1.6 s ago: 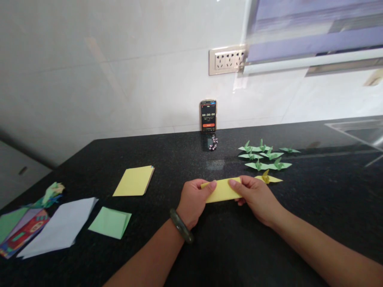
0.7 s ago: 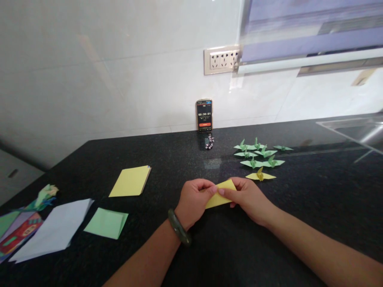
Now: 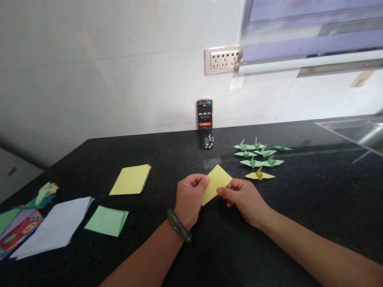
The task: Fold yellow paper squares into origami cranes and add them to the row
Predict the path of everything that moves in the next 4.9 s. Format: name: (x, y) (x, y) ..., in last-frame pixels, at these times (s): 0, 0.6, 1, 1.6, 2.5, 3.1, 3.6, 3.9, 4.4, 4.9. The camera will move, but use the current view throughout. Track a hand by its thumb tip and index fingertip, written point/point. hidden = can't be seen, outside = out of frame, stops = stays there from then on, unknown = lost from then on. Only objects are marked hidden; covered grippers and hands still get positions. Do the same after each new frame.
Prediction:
folded yellow paper sheet: (214, 183) (215, 184) (214, 185) (215, 190) (218, 192) (214, 200) (207, 188) (203, 185) (203, 188) (209, 191)
left hand: (212, 178)/(211, 182) (210, 177)/(210, 182) (213, 179)/(211, 184) (222, 188)/(220, 190) (223, 191)/(222, 194) (219, 184)/(219, 187) (208, 174)/(207, 177) (202, 170)/(202, 172) (204, 172)/(204, 174) (208, 175)/(208, 178)
right hand: (217, 190)/(223, 195) (216, 191)/(222, 198) (220, 184)/(224, 191) (220, 188)/(224, 191) (231, 170)/(231, 179) (218, 194)/(224, 199) (216, 199)/(220, 204) (219, 199)/(221, 202) (214, 201)/(221, 211) (227, 198)/(213, 190)

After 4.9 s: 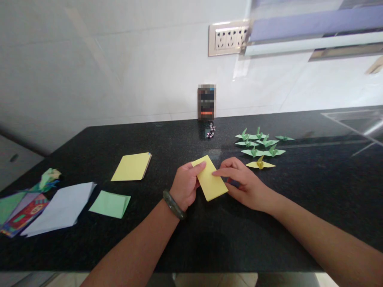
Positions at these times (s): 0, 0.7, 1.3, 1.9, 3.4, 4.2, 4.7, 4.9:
folded yellow paper sheet: (209, 178) (216, 169) (215, 172) (217, 176) (218, 177) (217, 180) (216, 180) (211, 176)
left hand: (208, 163)/(208, 165) (216, 167)/(221, 162) (220, 170)/(221, 169) (221, 171)/(221, 173) (224, 172)/(224, 175) (219, 172)/(219, 176) (218, 171)/(217, 175) (212, 168)/(213, 171)
right hand: (227, 185)/(213, 177) (223, 171)/(229, 181) (221, 172)/(229, 180) (223, 170)/(224, 174) (224, 169)/(227, 177) (223, 170)/(227, 179) (220, 179)/(226, 183) (234, 163)/(236, 177)

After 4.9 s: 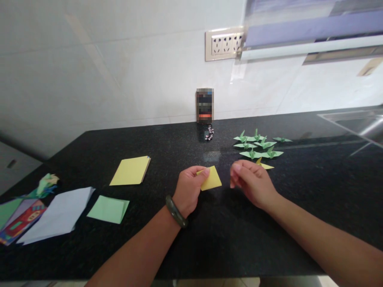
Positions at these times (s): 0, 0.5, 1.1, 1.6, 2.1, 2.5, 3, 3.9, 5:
folded yellow paper sheet: (210, 179) (210, 182) (207, 176) (214, 182) (212, 180) (223, 181) (221, 184) (222, 184) (217, 180)
left hand: (211, 170)/(211, 173) (212, 173)/(212, 176) (208, 168)/(208, 171) (216, 174)/(217, 177) (213, 172)/(214, 175) (221, 178)/(218, 184) (219, 176)/(219, 179) (218, 176)/(219, 180) (213, 172)/(213, 176)
right hand: (232, 165)/(234, 180) (238, 205)/(248, 215) (224, 195)/(235, 207) (218, 178)/(223, 183) (217, 186)/(226, 192) (228, 174)/(230, 178) (222, 180)/(222, 179) (226, 177)/(227, 183) (223, 175)/(232, 185)

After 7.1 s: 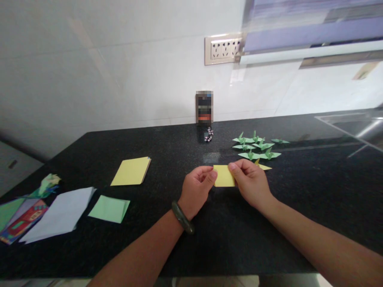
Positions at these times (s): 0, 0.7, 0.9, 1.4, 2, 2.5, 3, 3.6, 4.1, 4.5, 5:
folded yellow paper sheet: (224, 176) (219, 183) (220, 183) (222, 176) (215, 176) (216, 174) (215, 176) (213, 173) (220, 177) (219, 180) (220, 183)
left hand: (217, 172)/(217, 175) (215, 173)/(217, 179) (216, 173)/(216, 177) (222, 176)/(221, 180) (213, 169)/(217, 170) (213, 171)/(217, 171) (215, 170)/(219, 173) (214, 170)/(214, 172) (220, 181)/(218, 174) (217, 176)/(218, 178) (218, 177)/(219, 181)
right hand: (229, 165)/(232, 175) (221, 172)/(222, 178) (221, 173)/(223, 179) (226, 166)/(228, 173) (223, 174)/(224, 175) (224, 178)/(218, 178) (226, 174)/(222, 175) (222, 173)/(225, 175) (226, 168)/(228, 172) (224, 170)/(223, 171) (224, 174)/(221, 167)

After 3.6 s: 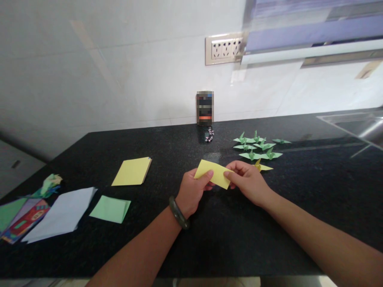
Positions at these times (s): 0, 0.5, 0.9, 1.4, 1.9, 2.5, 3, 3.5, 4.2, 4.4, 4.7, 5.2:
folded yellow paper sheet: (214, 174) (221, 178) (220, 181) (221, 184) (217, 187) (214, 186) (213, 186) (215, 187) (216, 186) (215, 185) (215, 187) (214, 188)
left hand: (215, 171)/(214, 173) (221, 182)/(219, 175) (218, 177)/(219, 178) (219, 177)/(220, 182) (217, 175)/(218, 179) (215, 175)/(218, 178) (214, 174)/(216, 178) (218, 176)/(217, 179) (220, 179)/(220, 181) (219, 180)/(219, 182) (222, 181)/(219, 181) (220, 178)/(217, 184)
right hand: (223, 173)/(226, 176) (227, 169)/(229, 172) (225, 171)/(224, 172) (225, 175)/(222, 168) (229, 180)/(217, 178) (230, 181)/(219, 185) (229, 183)/(218, 186) (225, 176)/(221, 174) (222, 180)/(225, 186) (222, 180)/(225, 186) (221, 182)/(223, 187) (221, 183)/(223, 189)

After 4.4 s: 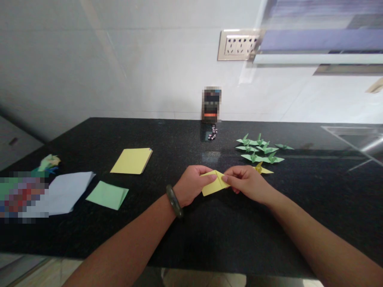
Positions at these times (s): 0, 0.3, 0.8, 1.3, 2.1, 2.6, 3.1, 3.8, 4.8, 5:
folded yellow paper sheet: (215, 183) (214, 184) (213, 185) (214, 186) (213, 187) (212, 187) (210, 181) (212, 177) (222, 178) (221, 181)
left hand: (220, 177)/(219, 179) (222, 179)/(219, 178) (220, 175)/(217, 181) (220, 176)/(216, 181) (220, 176)/(216, 181) (217, 173)/(213, 180) (212, 168)/(208, 174) (210, 163)/(207, 171) (220, 175)/(219, 177) (219, 173)/(220, 178)
right hand: (222, 178)/(224, 185) (221, 180)/(222, 185) (220, 181)/(222, 187) (220, 181)/(222, 187) (219, 183)/(224, 190) (223, 182)/(224, 190) (227, 173)/(228, 179) (223, 171)/(229, 179) (224, 172)/(228, 174) (224, 173)/(222, 171)

